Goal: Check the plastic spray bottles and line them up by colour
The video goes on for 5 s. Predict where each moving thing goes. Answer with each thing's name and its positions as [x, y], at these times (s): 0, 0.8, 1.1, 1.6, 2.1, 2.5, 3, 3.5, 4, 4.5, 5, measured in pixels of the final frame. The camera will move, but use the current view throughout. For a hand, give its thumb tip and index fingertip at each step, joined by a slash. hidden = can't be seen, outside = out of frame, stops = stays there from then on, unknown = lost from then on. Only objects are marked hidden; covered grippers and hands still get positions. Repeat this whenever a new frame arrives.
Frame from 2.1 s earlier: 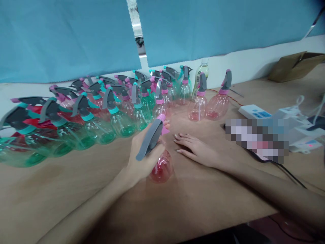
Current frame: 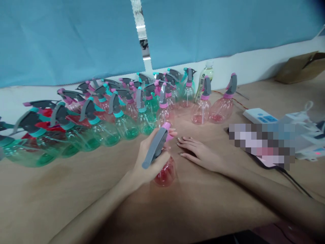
left hand: [167, 152]/[175, 131] [166, 153]/[171, 144] [167, 152]/[174, 136] [166, 149]/[172, 131] [166, 151]/[173, 132] [168, 151]/[173, 133] [168, 151]/[174, 135] [166, 151]/[168, 149] [165, 153]/[171, 146] [166, 152]/[172, 142] [166, 150]/[165, 149]

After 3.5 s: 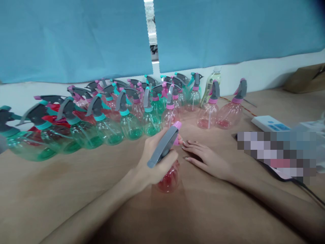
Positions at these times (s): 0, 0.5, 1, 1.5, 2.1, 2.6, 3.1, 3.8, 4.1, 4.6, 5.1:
pink spray bottle with grey head: [167, 163] [167, 164] [167, 163] [167, 162] [173, 156] [186, 143] [199, 133] [191, 111] stops
left hand: [173, 151]/[176, 149] [172, 152]/[179, 146] [173, 152]/[179, 141] [173, 150]/[172, 149] [177, 142]/[181, 136] [196, 125]/[194, 117] [207, 139]/[196, 113] [180, 146]/[182, 140] [185, 144]/[189, 140] [191, 140]/[193, 138] [196, 143]/[200, 140]

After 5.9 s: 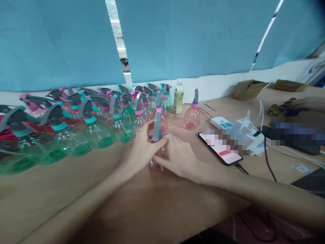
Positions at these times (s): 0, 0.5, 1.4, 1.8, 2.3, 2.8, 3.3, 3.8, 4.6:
pink spray bottle with grey head: [158, 146] [121, 160] [118, 157] [117, 155] [120, 154] [119, 154] [123, 154] [120, 154] [118, 154]
left hand: [166, 136]/[160, 123] [130, 144]/[131, 127] [129, 150]/[133, 145] [129, 150]/[133, 144] [131, 147]/[131, 146] [131, 147]/[134, 142] [133, 146]/[137, 141] [130, 147]/[131, 144] [129, 147]/[137, 139]
right hand: [153, 155]/[161, 145] [123, 182]/[131, 151] [155, 165]/[152, 149] stops

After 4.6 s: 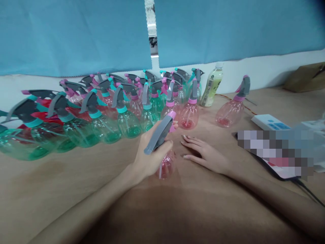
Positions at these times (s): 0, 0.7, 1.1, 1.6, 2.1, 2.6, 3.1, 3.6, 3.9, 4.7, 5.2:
left hand: [167, 142]/[175, 134] [168, 141]/[168, 140] [170, 141]/[171, 139] [168, 140]/[171, 135] [170, 139]/[174, 128] [170, 139]/[173, 132] [174, 142]/[175, 122] [168, 143]/[171, 132] [167, 143]/[169, 135] [168, 143]/[173, 133] [168, 141]/[170, 128]

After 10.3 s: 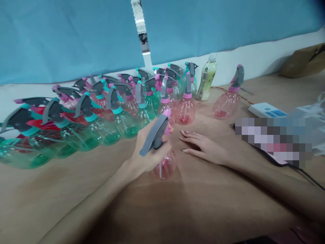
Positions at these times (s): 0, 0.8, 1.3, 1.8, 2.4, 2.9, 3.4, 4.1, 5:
pink spray bottle with grey head: [161, 149] [161, 150] [169, 150] [195, 146] [233, 125] [224, 103] [213, 99] [208, 94] [214, 95]
left hand: [165, 142]/[165, 137] [168, 140]/[171, 127] [174, 135]/[174, 131] [197, 130]/[199, 119] [247, 113]/[234, 98] [194, 126]/[194, 119] [201, 132]/[202, 129] [206, 134]/[203, 130] [207, 140]/[204, 135]

